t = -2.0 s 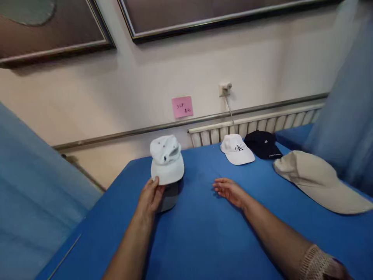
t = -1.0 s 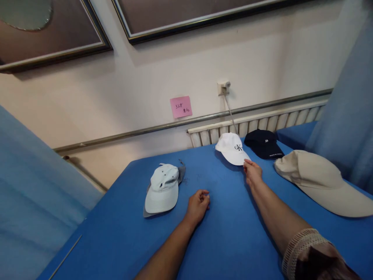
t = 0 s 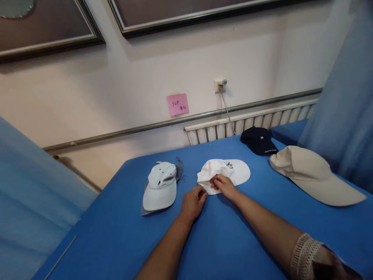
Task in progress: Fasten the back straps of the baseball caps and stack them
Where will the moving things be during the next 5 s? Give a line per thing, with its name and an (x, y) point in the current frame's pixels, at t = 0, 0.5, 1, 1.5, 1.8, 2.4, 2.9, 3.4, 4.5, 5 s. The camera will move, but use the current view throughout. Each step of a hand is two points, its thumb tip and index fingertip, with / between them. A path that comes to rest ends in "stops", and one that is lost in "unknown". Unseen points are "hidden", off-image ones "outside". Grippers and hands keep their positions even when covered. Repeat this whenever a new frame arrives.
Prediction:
white CK baseball cap: (223, 172) (223, 172) (223, 172) (222, 173) (219, 175) (213, 163) (209, 170) (164, 167) (160, 185) (160, 185)
beige baseball cap: (312, 173) (312, 173) (312, 173) (312, 173) (312, 173) (312, 173) (312, 173) (312, 173) (312, 173) (304, 165)
left hand: (207, 194)/(208, 193) (205, 190)/(204, 191) (202, 196)/(204, 186) (190, 191)/(196, 188) (194, 190)/(197, 182) (188, 180)/(182, 174) (203, 186)/(203, 184) (153, 183)/(151, 179) (213, 200)/(217, 199) (215, 198)/(215, 192)
right hand: (213, 182)/(210, 183) (212, 189)/(207, 186) (210, 198)/(205, 188) (208, 200)/(206, 196) (218, 180)/(216, 176) (238, 164)/(237, 162) (207, 189)/(207, 186) (203, 198)/(203, 197) unknown

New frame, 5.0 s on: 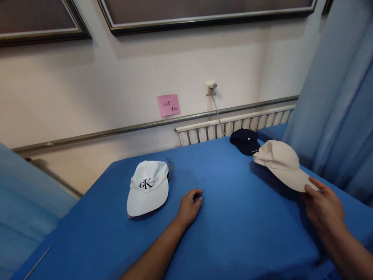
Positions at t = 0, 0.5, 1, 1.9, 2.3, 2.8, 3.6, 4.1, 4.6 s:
beige baseball cap: (283, 163) (212, 176) (214, 175) (215, 176) (216, 175) (216, 175) (209, 179) (198, 173) (206, 165)
left hand: (204, 198)/(204, 193) (188, 183)/(190, 178) (190, 186)/(188, 180) (199, 193)/(196, 194) (197, 191)/(195, 186) (194, 194)/(195, 194) (191, 188)/(187, 183) (176, 179)/(180, 174) (198, 184)/(201, 182)
right hand: (300, 184)/(307, 177) (237, 164)/(237, 160) (207, 194)/(200, 189) (203, 195)/(198, 193) (202, 191)/(197, 189) (199, 197)/(197, 192) (227, 170)/(224, 171) (221, 176)/(216, 171) (212, 181)/(213, 175)

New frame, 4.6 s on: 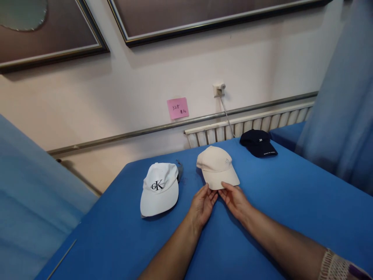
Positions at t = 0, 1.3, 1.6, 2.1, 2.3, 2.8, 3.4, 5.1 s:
beige baseball cap: (216, 166) (161, 180) (160, 185) stops
dark navy baseball cap: (258, 143) (258, 143) (259, 142) (231, 180) (230, 182) (233, 178) (228, 176) (220, 181)
left hand: (208, 186)/(211, 184) (171, 193)/(168, 187) (214, 202)/(218, 199) (202, 184)/(200, 181) (208, 189)/(205, 184) (216, 192)/(216, 195) (214, 194)/(213, 187) unknown
right hand: (222, 183)/(224, 177) (258, 157)/(263, 153) (262, 150)/(266, 150) (250, 162)/(249, 160) (252, 163)/(253, 159) (226, 194)/(220, 196) (222, 199)/(217, 195) (222, 199)/(219, 187)

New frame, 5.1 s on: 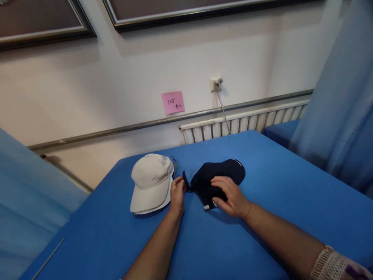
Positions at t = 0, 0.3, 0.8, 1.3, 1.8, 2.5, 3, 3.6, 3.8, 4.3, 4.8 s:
dark navy baseball cap: (215, 177) (214, 183) (217, 168) (216, 180) (211, 173) (215, 175) (161, 135) (146, 174) stops
right hand: (217, 195)/(213, 184) (236, 165)/(241, 162) (237, 169)/(234, 168) (240, 168)/(238, 163) (231, 178)/(228, 173) (230, 190)/(231, 185) (226, 199)/(226, 195) (222, 207)/(222, 203) (221, 207)/(220, 202) (218, 211)/(217, 206) (218, 165)/(218, 166)

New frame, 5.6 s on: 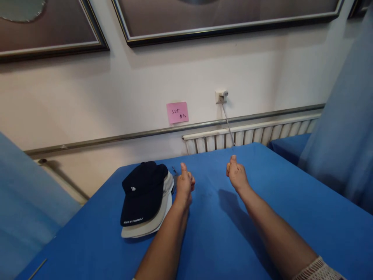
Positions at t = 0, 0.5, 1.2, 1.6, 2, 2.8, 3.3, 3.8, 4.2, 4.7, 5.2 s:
dark navy baseball cap: (143, 192) (143, 192) (143, 192) (143, 192) (143, 192) (165, 163) (222, 194) (226, 201) (218, 193) (218, 195) (216, 185)
left hand: (183, 164)/(188, 182) (185, 164)/(188, 183) (185, 165)/(188, 182) (194, 173)/(196, 182) (181, 203)/(180, 201) (166, 183)/(167, 181) (190, 183)/(194, 182) unknown
right hand: (232, 157)/(231, 175) (231, 158)/(231, 176) (229, 157)/(229, 176) (218, 167)/(217, 179) (217, 217)/(216, 221) (225, 199)/(225, 202) (242, 183)/(240, 184) (234, 193)/(236, 187) (236, 189)/(238, 190) (228, 205)/(228, 212) (233, 189)/(229, 188)

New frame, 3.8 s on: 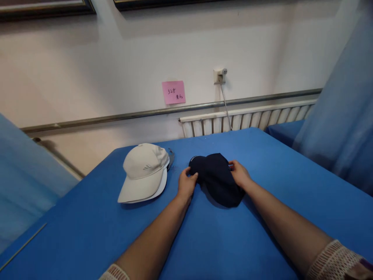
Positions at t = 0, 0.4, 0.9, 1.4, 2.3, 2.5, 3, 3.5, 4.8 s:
dark navy baseball cap: (216, 177) (209, 170) (207, 168) (207, 161) (205, 162) (205, 162) (204, 162) (198, 164) (198, 164)
right hand: (225, 170)/(227, 165) (227, 167)/(229, 167) (216, 177)/(217, 183) (224, 166)/(220, 165) (230, 174)/(226, 173) (230, 174)/(227, 174) (223, 179)/(225, 180) (217, 180)/(217, 180) (211, 186)/(209, 180)

